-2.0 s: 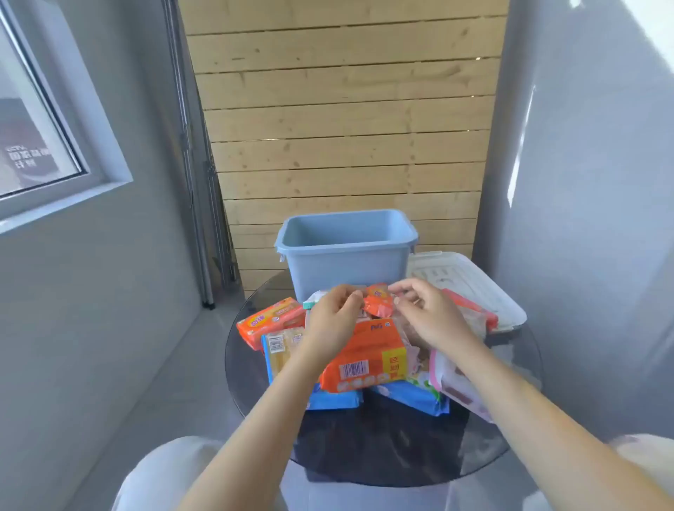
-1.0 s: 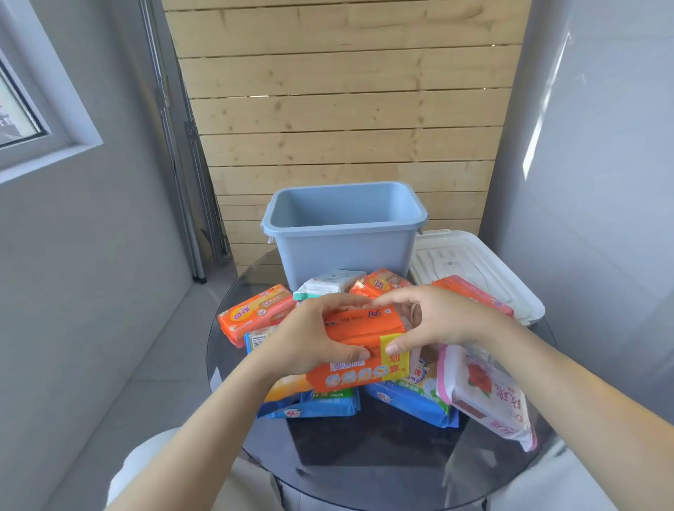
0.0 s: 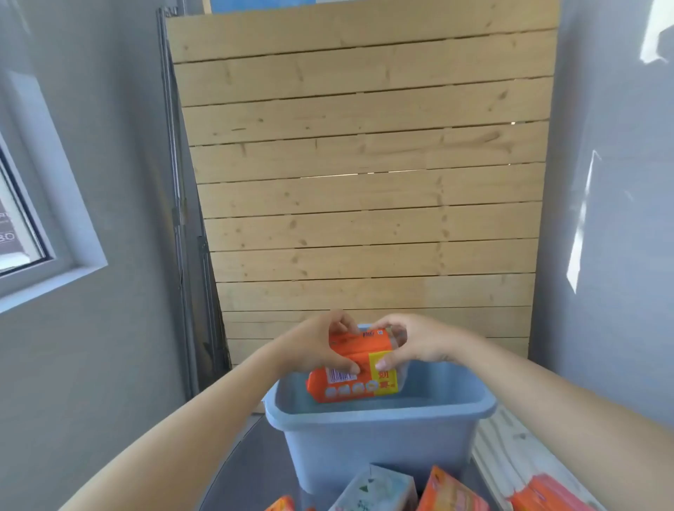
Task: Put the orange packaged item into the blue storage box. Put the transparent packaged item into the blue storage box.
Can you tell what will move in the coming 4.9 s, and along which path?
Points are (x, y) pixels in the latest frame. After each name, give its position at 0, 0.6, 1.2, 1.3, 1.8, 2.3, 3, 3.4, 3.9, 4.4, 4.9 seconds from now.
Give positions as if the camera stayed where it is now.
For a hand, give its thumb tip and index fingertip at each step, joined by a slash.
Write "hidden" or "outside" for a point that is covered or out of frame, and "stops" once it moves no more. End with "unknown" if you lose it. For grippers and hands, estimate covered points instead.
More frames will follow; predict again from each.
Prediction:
large orange soap multipack: (355, 366) (350, 395) (340, 397) (339, 396) (347, 389) stops
left hand: (357, 370)/(358, 334) (342, 408)/(350, 376) (332, 399)/(331, 381) (339, 392)/(336, 375) (414, 414)/(426, 410) outside outside outside outside outside outside
right hand: (378, 370)/(367, 333) (378, 381)/(372, 364) (365, 358)/(362, 378) (369, 349)/(370, 369) (446, 398)/(425, 390) outside outside outside outside outside outside

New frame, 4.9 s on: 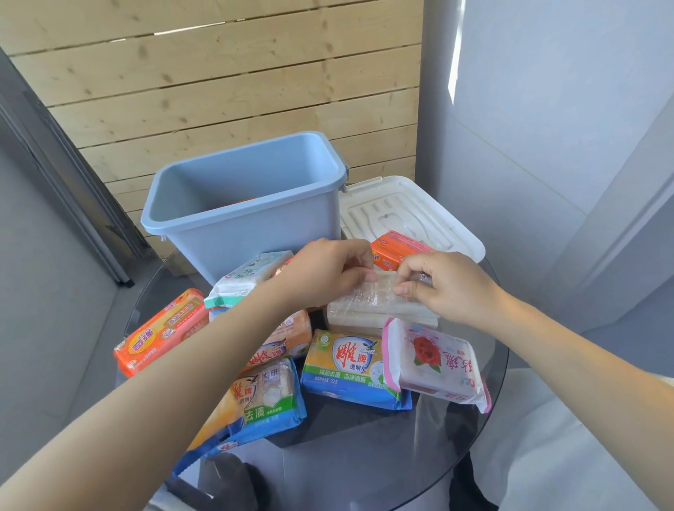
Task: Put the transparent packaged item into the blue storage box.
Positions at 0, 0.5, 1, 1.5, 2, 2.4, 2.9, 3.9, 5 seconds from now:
transparent pack of white bars: (381, 301) (379, 302) (385, 299) (384, 297) (391, 256) (308, 150) (270, 152) (285, 186) (286, 189)
left hand: (371, 271)/(366, 272) (380, 286)/(368, 279) (362, 313)/(370, 285) (366, 306)/(373, 276) (366, 254)/(371, 224) (291, 158)/(297, 129) (262, 167)/(261, 148) (279, 194)/(280, 181) (277, 206)/(273, 172)
right hand: (390, 287)/(393, 291) (389, 290)/(397, 284) (402, 311)/(389, 292) (407, 304)/(393, 282) (410, 243)/(399, 224) (335, 140)/(322, 120) (284, 148)/(271, 139) (309, 176)/(298, 172) (305, 179)/(298, 178)

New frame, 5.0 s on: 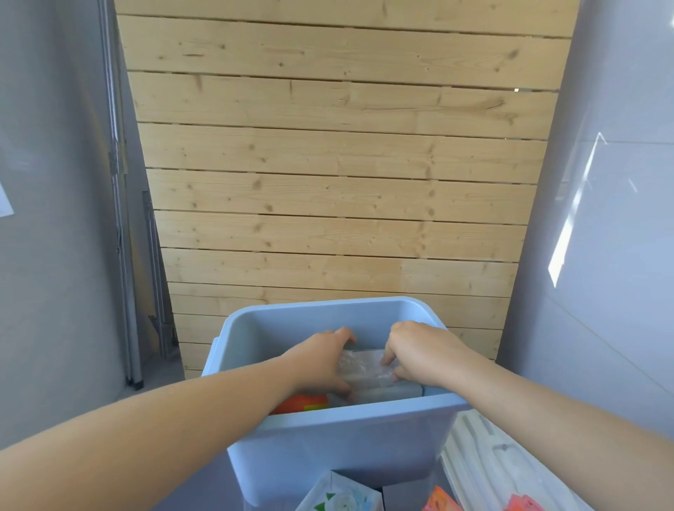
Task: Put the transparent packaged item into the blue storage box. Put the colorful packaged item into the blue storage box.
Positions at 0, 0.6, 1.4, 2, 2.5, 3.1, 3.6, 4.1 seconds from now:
transparent pack of white bars: (374, 377) (357, 373) stops
colorful soap multipack: outside outside outside outside outside (314, 361) (301, 389) (302, 394)
left hand: (353, 392)/(356, 338) (356, 356)/(356, 344) outside outside outside (318, 349)/(329, 322) (317, 397)/(332, 369) (306, 385)/(314, 399)
right hand: (397, 365)/(385, 357) (408, 348)/(400, 355) outside outside outside (340, 345)/(329, 306) (327, 391)/(318, 364) (331, 388)/(314, 390)

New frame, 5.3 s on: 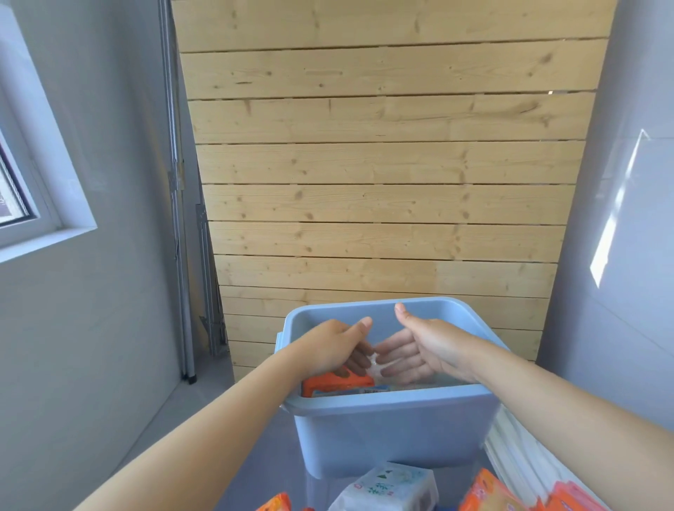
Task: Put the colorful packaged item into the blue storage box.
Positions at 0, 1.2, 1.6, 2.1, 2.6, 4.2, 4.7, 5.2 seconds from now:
white and pink rose soap pack: hidden outside outside outside outside (370, 312) (358, 341) (348, 346)
blue, green and yellow soap pack: outside outside outside outside outside (370, 347) (344, 369) (343, 375)
left hand: (370, 318)/(373, 358) outside outside outside outside (353, 299)/(342, 310) (329, 325)/(332, 330) (327, 322)/(336, 331)
right hand: (394, 306)/(376, 359) outside outside outside outside (390, 301)/(396, 310) (363, 336)/(369, 344) (356, 331)/(378, 345)

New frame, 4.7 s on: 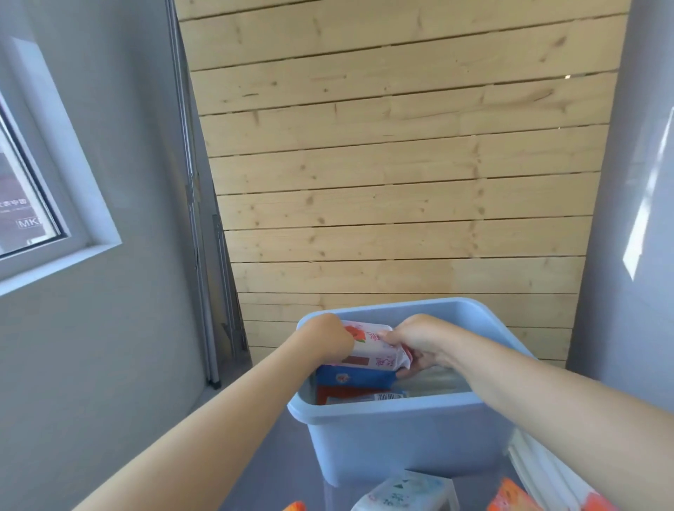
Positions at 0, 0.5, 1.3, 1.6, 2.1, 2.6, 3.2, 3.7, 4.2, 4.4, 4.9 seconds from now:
white and pink rose soap pack: (371, 346) (361, 351) (369, 350) (349, 356) stops
blue, green and yellow soap pack: (356, 375) (355, 381) (371, 381) stops
stacked pair of orange soap packs: outside outside outside outside outside outside outside outside (326, 474) (395, 376) (438, 331)
left hand: (340, 331)/(343, 336) (338, 328)/(346, 337) (346, 348)/(353, 336) (348, 349)/(352, 317) outside/(312, 488) outside/(301, 481) outside outside (261, 482)/(284, 472) (342, 371)/(364, 378) (406, 317)/(412, 333)
right hand: (376, 340)/(383, 349) (368, 336)/(392, 350) (365, 335)/(383, 345) (395, 332)/(402, 314) outside/(404, 510) outside outside outside (366, 464)/(386, 460) (441, 361)/(463, 367) (469, 311)/(480, 325)

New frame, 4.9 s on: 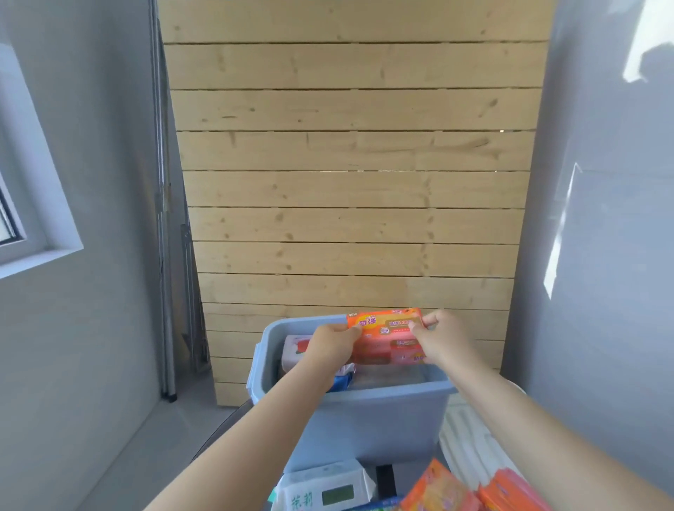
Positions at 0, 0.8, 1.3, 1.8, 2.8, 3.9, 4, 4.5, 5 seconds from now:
stacked pair of orange soap packs: (385, 336) (391, 356) (388, 352) (384, 352) (386, 348) (392, 353) stops
orange soap pack: (438, 491) (438, 491) (438, 491) (438, 491) (438, 491) (390, 501) (381, 505) outside (393, 380)
yellow soap pack with blue edge: outside outside outside outside outside outside outside outside (392, 434)
left hand: (359, 323)/(364, 337) (372, 379)/(364, 340) (371, 371)/(361, 332) (369, 355)/(368, 328) (373, 335)/(367, 313) (370, 495)/(353, 497) (357, 503)/outside outside (357, 377)/(363, 392)
right hand: (410, 319)/(416, 330) (405, 362)/(397, 330) (400, 354)/(400, 334) (402, 377)/(403, 334) (399, 342)/(402, 321) (421, 510)/(422, 477) (414, 507)/(412, 483) outside (428, 377)/(423, 391)

